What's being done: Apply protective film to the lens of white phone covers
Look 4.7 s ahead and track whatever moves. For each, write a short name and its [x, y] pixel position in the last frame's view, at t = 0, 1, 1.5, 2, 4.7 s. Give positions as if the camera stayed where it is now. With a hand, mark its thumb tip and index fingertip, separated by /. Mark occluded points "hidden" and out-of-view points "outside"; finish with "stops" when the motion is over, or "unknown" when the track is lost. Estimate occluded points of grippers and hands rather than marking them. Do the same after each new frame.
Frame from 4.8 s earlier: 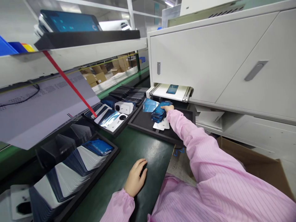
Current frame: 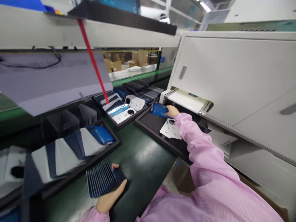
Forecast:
stack of white phone covers with blue backs: [105, 179] [89, 179] [96, 178] [99, 170] [110, 159]
left hand: [124, 173]/[123, 164] [114, 180]/[112, 165] [121, 178]/[115, 165] [118, 180]/[111, 164] unknown
right hand: [165, 111]/[166, 108] [101, 183]/[83, 168] [127, 155]/[126, 134] [165, 115]/[166, 114] [108, 177]/[118, 148]

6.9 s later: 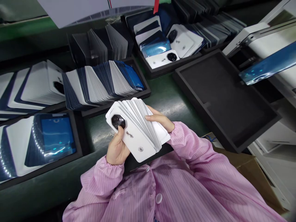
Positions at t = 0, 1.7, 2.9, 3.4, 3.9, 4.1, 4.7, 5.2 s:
stack of white phone covers with blue backs: [137, 128] [132, 118] [129, 129] [135, 126] [132, 122] [131, 123] [132, 121] [135, 119]
left hand: [121, 124]/[128, 115] [134, 139]/[117, 117] [119, 123]/[126, 117] [133, 135]/[138, 121] [129, 129]/[132, 117] [130, 132]/[132, 118] stops
right hand: [145, 116]/[136, 104] [134, 141]/[135, 110] [136, 133]/[130, 122] [138, 131]/[136, 120] [140, 122]/[139, 111] [139, 120]/[138, 110] [141, 117]/[140, 106] [141, 116]/[144, 105]

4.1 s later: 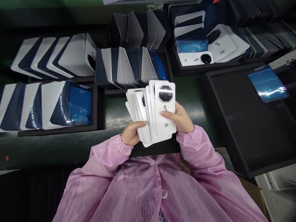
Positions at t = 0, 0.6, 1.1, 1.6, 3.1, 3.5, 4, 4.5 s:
stack of white phone covers with blue backs: [151, 113] [153, 111] [156, 110] [157, 110] [163, 109] [165, 109] [167, 108] [170, 108]
left hand: [148, 121]/[151, 109] [150, 122]/[150, 110] [150, 121]/[149, 109] [151, 124]/[151, 111] [153, 123]/[154, 115] [153, 123]/[157, 115] [155, 125]/[157, 117] [154, 124]/[158, 119]
right hand: [162, 112]/[161, 103] [165, 109]/[165, 100] [165, 109]/[168, 99] [167, 107]/[170, 99] [174, 103]/[179, 95] [177, 101]/[182, 92] [181, 100]/[186, 91] [181, 100]/[189, 88]

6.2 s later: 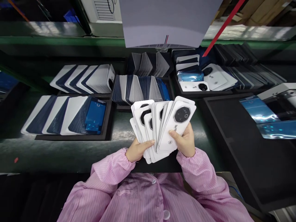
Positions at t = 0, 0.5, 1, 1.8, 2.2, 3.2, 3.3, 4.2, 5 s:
stack of white phone covers with blue backs: [161, 128] [162, 126] [162, 128] [158, 128] [159, 127] [162, 126] [162, 127] [168, 124] [170, 124]
left hand: [156, 140]/[156, 130] [152, 139]/[153, 128] [147, 136]/[154, 128] [140, 123]/[149, 121] [146, 127]/[152, 124] [149, 128]/[152, 125] [145, 126]/[152, 125] [152, 136]/[154, 127] [152, 135]/[156, 129]
right hand: [169, 131]/[178, 118] [173, 130]/[183, 118] [169, 133]/[180, 119] [166, 130]/[172, 118] [166, 129]/[173, 119] [168, 128]/[176, 118] [170, 128]/[177, 117] [182, 124]/[192, 115] [182, 124]/[193, 117]

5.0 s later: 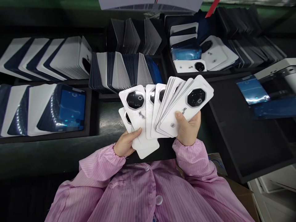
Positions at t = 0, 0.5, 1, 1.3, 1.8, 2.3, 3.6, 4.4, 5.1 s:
stack of white phone covers with blue backs: [163, 113] [162, 113] [159, 113] [158, 117] [172, 111] [177, 109] [178, 109] [167, 114] [153, 123]
left hand: [143, 128]/[148, 119] [143, 127]/[147, 118] [141, 125]/[142, 115] [144, 128]/[145, 117] [150, 141]/[156, 129] [152, 144]/[159, 131] [150, 144]/[156, 135] [144, 137]/[148, 122] [134, 142]/[140, 120]
right hand: [177, 112]/[189, 102] [176, 112]/[188, 102] [177, 112]/[187, 102] [175, 112]/[183, 103] [185, 110]/[196, 100] [183, 111]/[199, 99] [180, 113]/[199, 100] [181, 115]/[196, 101] [170, 131]/[184, 112]

